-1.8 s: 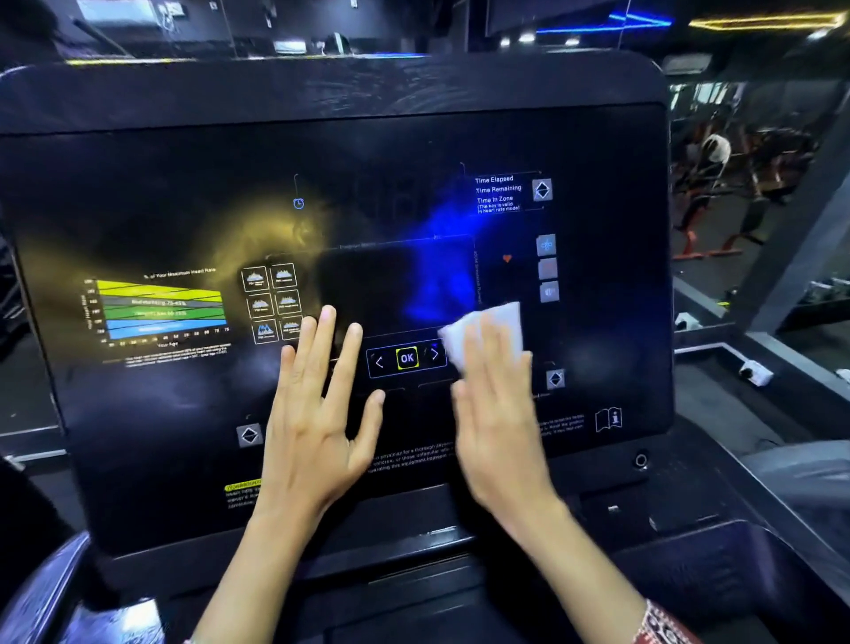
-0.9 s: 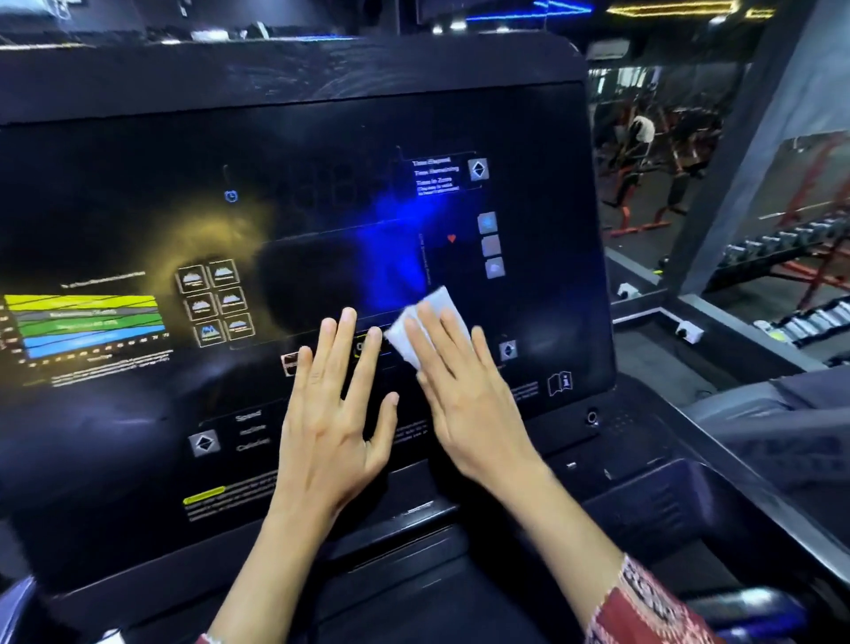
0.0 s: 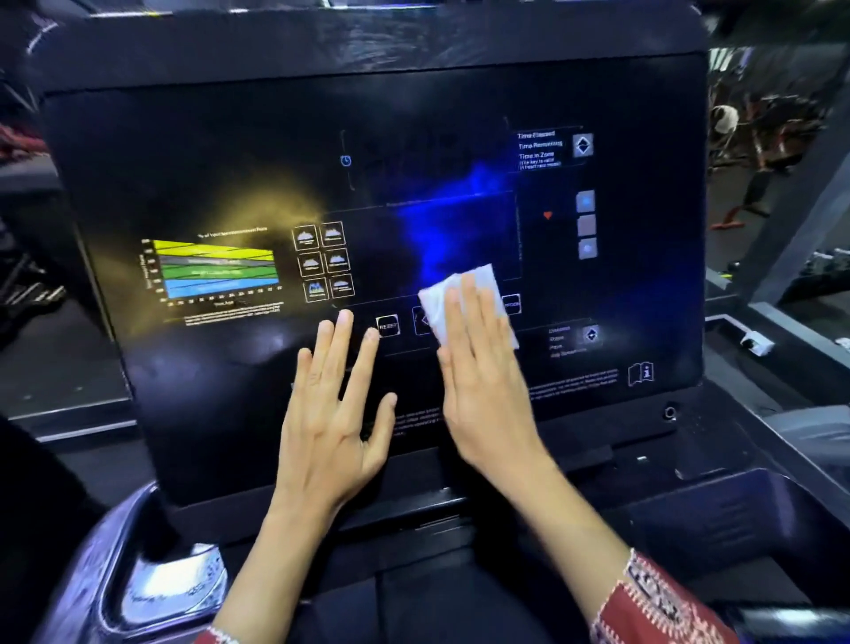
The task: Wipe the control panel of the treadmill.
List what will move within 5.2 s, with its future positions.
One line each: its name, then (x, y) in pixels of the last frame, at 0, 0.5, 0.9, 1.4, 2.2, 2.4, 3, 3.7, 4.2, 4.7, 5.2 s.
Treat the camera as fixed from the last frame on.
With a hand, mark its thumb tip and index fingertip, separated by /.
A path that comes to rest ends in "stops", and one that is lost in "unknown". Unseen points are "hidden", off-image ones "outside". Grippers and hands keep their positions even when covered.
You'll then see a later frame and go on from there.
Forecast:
white cleaning wipe: (466, 305) (636, 320) (644, 326) (569, 324) (316, 329) (197, 379) (211, 235) (169, 119) (308, 101) (299, 274) (302, 379)
left hand: (388, 384)/(366, 324) (468, 361)/(453, 303) (480, 360)/(465, 301) (413, 382)/(389, 324) (188, 439)/(133, 386) (177, 442)/(116, 388) (165, 377)/(95, 318) (176, 261)/(121, 188) (210, 257)/(171, 185) (264, 354)/(233, 288) (220, 413)/(184, 348)
right hand: (466, 338)/(477, 283) (617, 347)/(648, 307) (623, 361)/(642, 315) (528, 355)/(550, 306) (277, 389)/(278, 332) (208, 399)/(182, 350) (203, 298)/(184, 233) (191, 172)/(164, 104) (284, 169)/(286, 101) (308, 326)/(281, 270) (324, 398)/(297, 351)

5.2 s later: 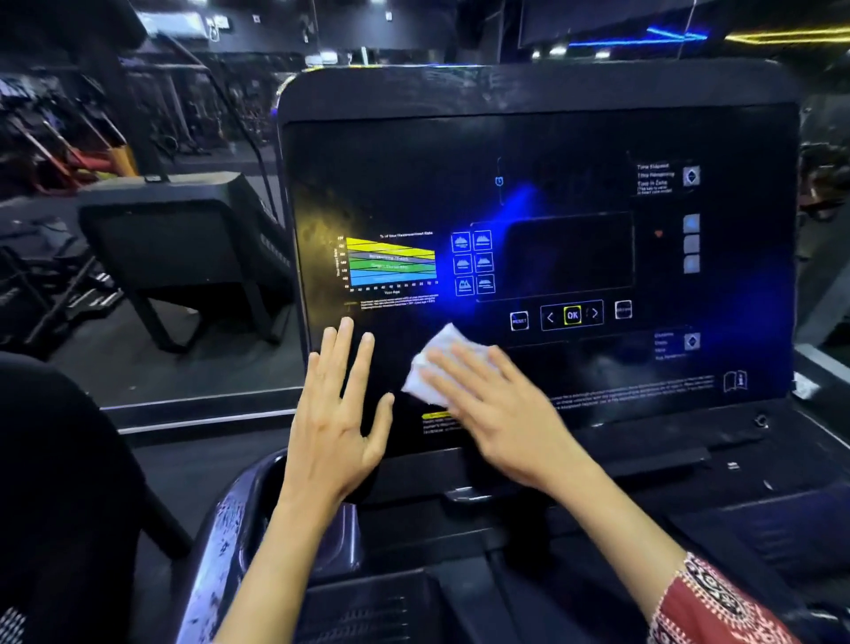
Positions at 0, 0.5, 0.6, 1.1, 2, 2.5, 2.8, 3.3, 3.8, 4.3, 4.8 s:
white cleaning wipe: (442, 364) (432, 203) (419, 181) (302, 142) (445, 347) (568, 460) (526, 477) (706, 452) (655, 465) (486, 487) (445, 464)
left hand: (380, 386)/(355, 328) (345, 310)/(300, 253) (337, 291)/(291, 238) (315, 283)/(286, 233) (347, 459)/(334, 408) (485, 512)/(465, 459) (504, 512)/(483, 461) (592, 511)/(577, 457) (556, 520)/(544, 461) (417, 537)/(405, 469) (349, 522)/(330, 463)
right hand: (459, 382)/(440, 339) (425, 244)/(428, 191) (380, 227)/(384, 172) (309, 191)/(290, 144) (434, 402)/(417, 354) (596, 488)/(551, 468) (578, 495)/(524, 485) (725, 475)/(705, 459) (663, 468)/(636, 454) (496, 490)/(482, 487) (461, 451)/(422, 428)

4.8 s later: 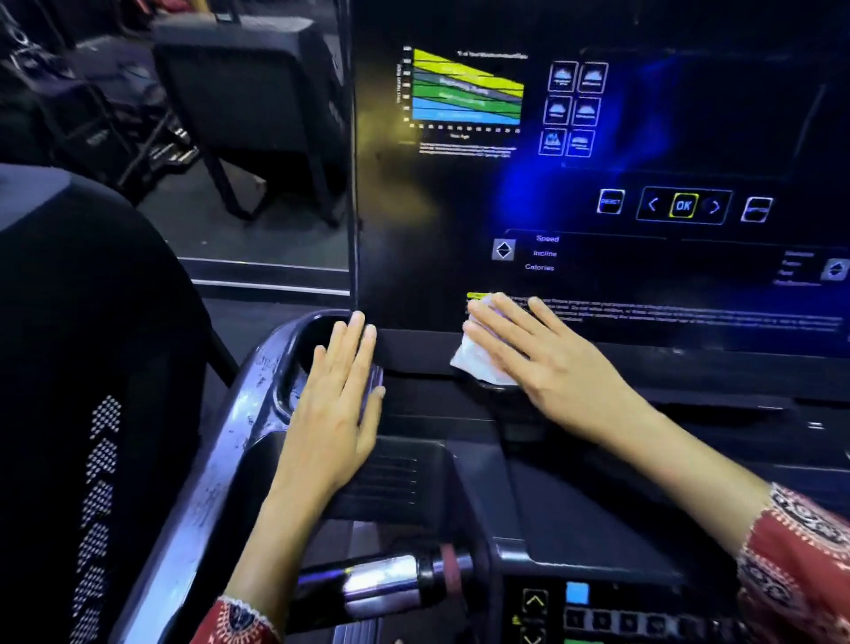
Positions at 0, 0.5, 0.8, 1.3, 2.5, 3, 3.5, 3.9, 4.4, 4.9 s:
white cleaning wipe: (482, 351) (394, 380) (491, 428) (547, 431) (806, 434) (768, 454) (439, 464) (253, 444) (233, 424) (276, 327)
left hand: (376, 383)/(364, 323) (372, 405)/(357, 349) (408, 434)/(414, 384) (479, 442)/(481, 398) (795, 501)/(747, 432) (757, 487)/(699, 443) (436, 507)/(399, 490) (182, 546)/(151, 498) (211, 506)/(192, 461) (246, 398)/(232, 365)
right hand: (502, 341)/(466, 308) (429, 381)/(383, 351) (541, 426)/(493, 400) (589, 427)/(531, 408) (837, 463)/(808, 414) (798, 461)/(764, 424) (466, 463)/(434, 444) (243, 484)/(225, 473) (233, 466)/(208, 429) (276, 363)/(258, 329)

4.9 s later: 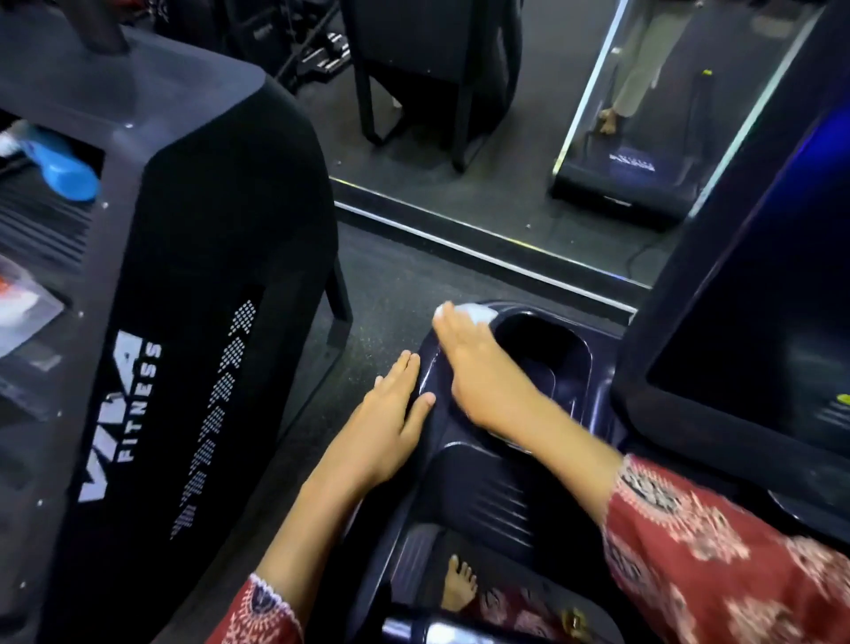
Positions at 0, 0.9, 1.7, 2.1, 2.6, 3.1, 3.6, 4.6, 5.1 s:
white cleaning wipe: (469, 315) (494, 401) (526, 395) (496, 412) (521, 464) (447, 433) (408, 393) (314, 612) outside
left hand: (427, 389)/(413, 343) (452, 410)/(458, 371) (484, 412)/(475, 359) (463, 422)/(465, 372) (449, 451)/(452, 399) (418, 490)/(414, 414) (409, 436)/(414, 382) outside outside
right hand: (462, 357)/(446, 309) (493, 483)/(483, 403) (508, 411)/(538, 420) (519, 510)/(503, 421) (570, 557)/(528, 489) (488, 490)/(449, 433) (431, 420)/(398, 384) outside/(297, 590) outside

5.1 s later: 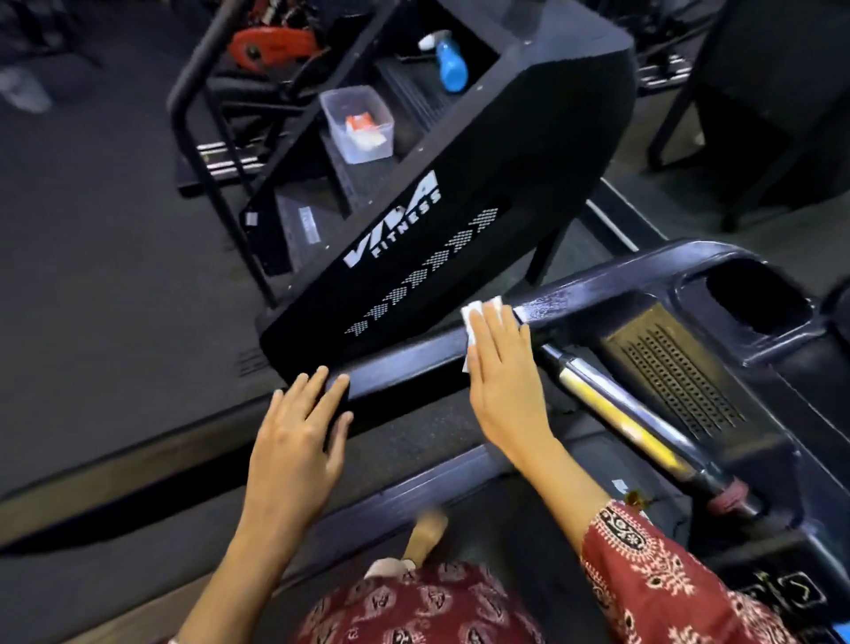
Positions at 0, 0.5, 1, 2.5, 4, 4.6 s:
white cleaning wipe: (485, 323) (400, 355) (308, 387) (549, 292) (583, 291) (503, 433)
left hand: (343, 416)/(335, 384) (237, 471)/(226, 430) (124, 509)/(117, 470) (481, 347)/(477, 319) (501, 346)/(496, 304) (449, 410)/(471, 392)
right hand: (466, 349)/(466, 314) (397, 379)/(399, 344) (286, 422)/(291, 385) (544, 303)/(543, 281) (550, 302)/(563, 273) (518, 460)/(523, 426)

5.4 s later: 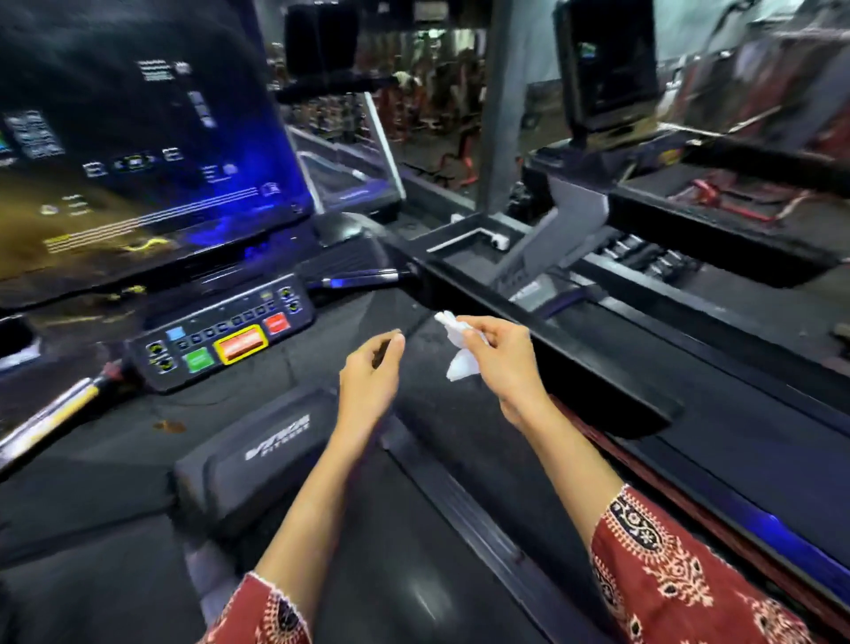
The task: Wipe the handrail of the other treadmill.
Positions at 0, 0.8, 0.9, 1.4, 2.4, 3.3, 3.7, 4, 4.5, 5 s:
white cleaning wipe: (458, 343) outside outside outside (655, 323) (588, 330) (620, 370) (614, 369) (576, 347) (500, 308)
left hand: (409, 337)/(415, 335) (840, 452)/(833, 438) outside outside (646, 338)/(633, 336) (637, 345)/(624, 351) (665, 398)/(660, 406) (663, 398)/(657, 404) (612, 363)/(605, 372) (524, 316)/(515, 319)
right hand: (471, 331)/(457, 322) outside outside outside (670, 330)/(655, 325) (588, 326)/(582, 323) (635, 377)/(625, 384) (641, 380)/(624, 393) (593, 349)/(571, 359) (503, 296)/(483, 302)

